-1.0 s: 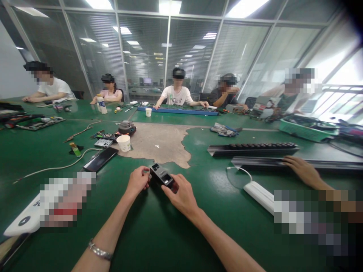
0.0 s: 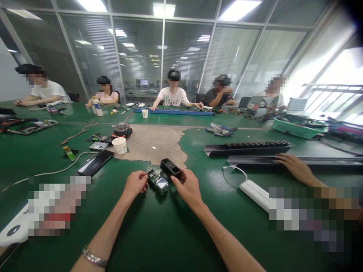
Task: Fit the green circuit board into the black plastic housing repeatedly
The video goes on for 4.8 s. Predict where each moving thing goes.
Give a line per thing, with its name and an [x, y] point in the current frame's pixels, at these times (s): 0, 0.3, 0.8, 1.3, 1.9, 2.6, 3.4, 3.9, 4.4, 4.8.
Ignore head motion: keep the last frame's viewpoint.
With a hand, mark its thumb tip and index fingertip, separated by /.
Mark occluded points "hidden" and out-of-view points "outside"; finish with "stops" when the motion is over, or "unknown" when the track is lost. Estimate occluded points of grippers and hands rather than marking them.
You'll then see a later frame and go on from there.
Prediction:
black plastic housing: [171, 169] [162, 172] [159, 178] [159, 181] [171, 169] [162, 171] [159, 182] [168, 168] [171, 174] [168, 171]
right hand: [175, 177]/[177, 170] [166, 181]/[168, 173] [163, 188]/[165, 176] [160, 192]/[163, 186] [174, 177]/[175, 171] [166, 182]/[169, 174] [159, 192]/[164, 180] [172, 178]/[173, 172] [174, 183]/[177, 174] [176, 179]/[176, 172]

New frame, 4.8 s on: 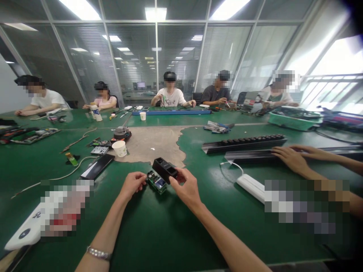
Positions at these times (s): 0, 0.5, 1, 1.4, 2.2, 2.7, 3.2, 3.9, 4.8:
black plastic housing: [165, 170] [156, 174] [156, 178] [158, 180] [171, 171] [167, 168] [157, 179] [159, 182] [171, 172]
left hand: [149, 175]/[148, 178] [143, 168]/[145, 173] [146, 168]/[146, 173] [148, 168]/[147, 173] [146, 172]/[146, 177] [148, 173]/[147, 179] [144, 167]/[145, 177] [149, 172]/[147, 178] [148, 173]/[146, 180]
right hand: [173, 177]/[173, 170] [163, 183]/[164, 174] [160, 189]/[163, 176] [160, 190]/[163, 180] [174, 179]/[176, 171] [172, 177]/[174, 170] [162, 191]/[164, 179] [160, 193]/[163, 182] [175, 179]/[176, 171]

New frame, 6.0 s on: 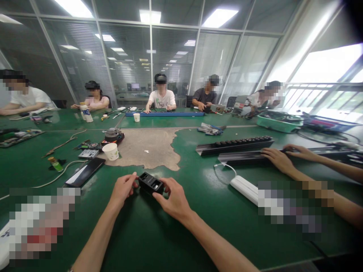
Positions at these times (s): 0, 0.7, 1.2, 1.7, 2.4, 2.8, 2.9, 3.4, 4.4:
black plastic housing: [151, 184] [159, 172] [163, 176] [163, 171] [153, 186] [153, 187] [152, 187] [164, 168] [163, 173]
right hand: [156, 195]/[159, 181] [164, 183]/[165, 174] [167, 183]/[169, 173] [167, 180]/[168, 174] [155, 196]/[158, 185] [154, 197]/[157, 187] [154, 198]/[157, 188] [167, 178]/[168, 170] [168, 181]/[169, 179]

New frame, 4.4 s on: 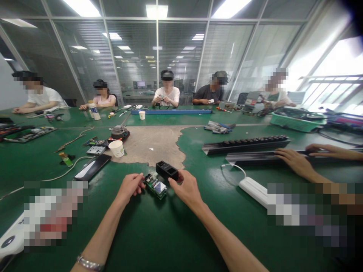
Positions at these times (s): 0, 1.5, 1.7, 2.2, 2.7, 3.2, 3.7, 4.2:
black plastic housing: [167, 172] [157, 183] [156, 183] [157, 186] [167, 171] [166, 176] [168, 170] [155, 180]
right hand: [172, 179]/[173, 177] [159, 197]/[163, 183] [159, 196]/[162, 187] [160, 196]/[162, 189] [170, 180]/[172, 169] [170, 186]/[173, 172] [171, 179]/[172, 172] [161, 192]/[162, 180]

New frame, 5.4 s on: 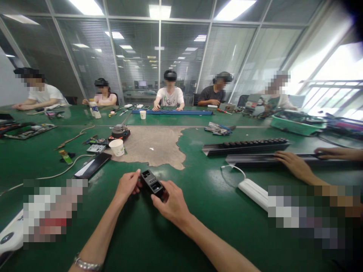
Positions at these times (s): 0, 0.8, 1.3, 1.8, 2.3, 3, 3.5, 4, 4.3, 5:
black plastic housing: [153, 184] [165, 175] [159, 173] [152, 181] [152, 181] [153, 187] [161, 172] [164, 176] [165, 176] [153, 180]
right hand: [156, 196]/[156, 188] [168, 185]/[170, 174] [164, 184]/[165, 176] [156, 195]/[158, 180] [155, 195]/[158, 180] [153, 199]/[157, 187] [163, 183]/[165, 173] [167, 184]/[169, 174] [167, 185]/[169, 177] [157, 193]/[159, 181]

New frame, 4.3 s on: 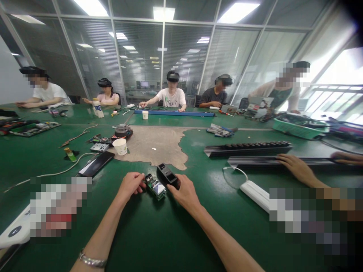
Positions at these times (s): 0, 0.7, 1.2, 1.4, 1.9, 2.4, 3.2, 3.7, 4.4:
black plastic housing: [168, 176] [157, 179] [156, 186] [157, 186] [157, 183] [173, 170] [168, 177] [158, 182] [157, 183]
left hand: [146, 174]/[146, 180] [144, 167]/[145, 179] [147, 170]/[145, 180] [147, 171]/[145, 180] [144, 168]/[144, 179] [145, 169]/[144, 179] [145, 170]/[144, 180] [143, 168]/[144, 180] [143, 166]/[144, 179]
right hand: [170, 185]/[172, 176] [161, 192]/[163, 180] [157, 198]/[162, 182] [157, 199]/[161, 184] [159, 195]/[161, 187] [175, 176]/[178, 168] [171, 183]/[173, 174] [162, 194]/[165, 181] [161, 197]/[163, 182]

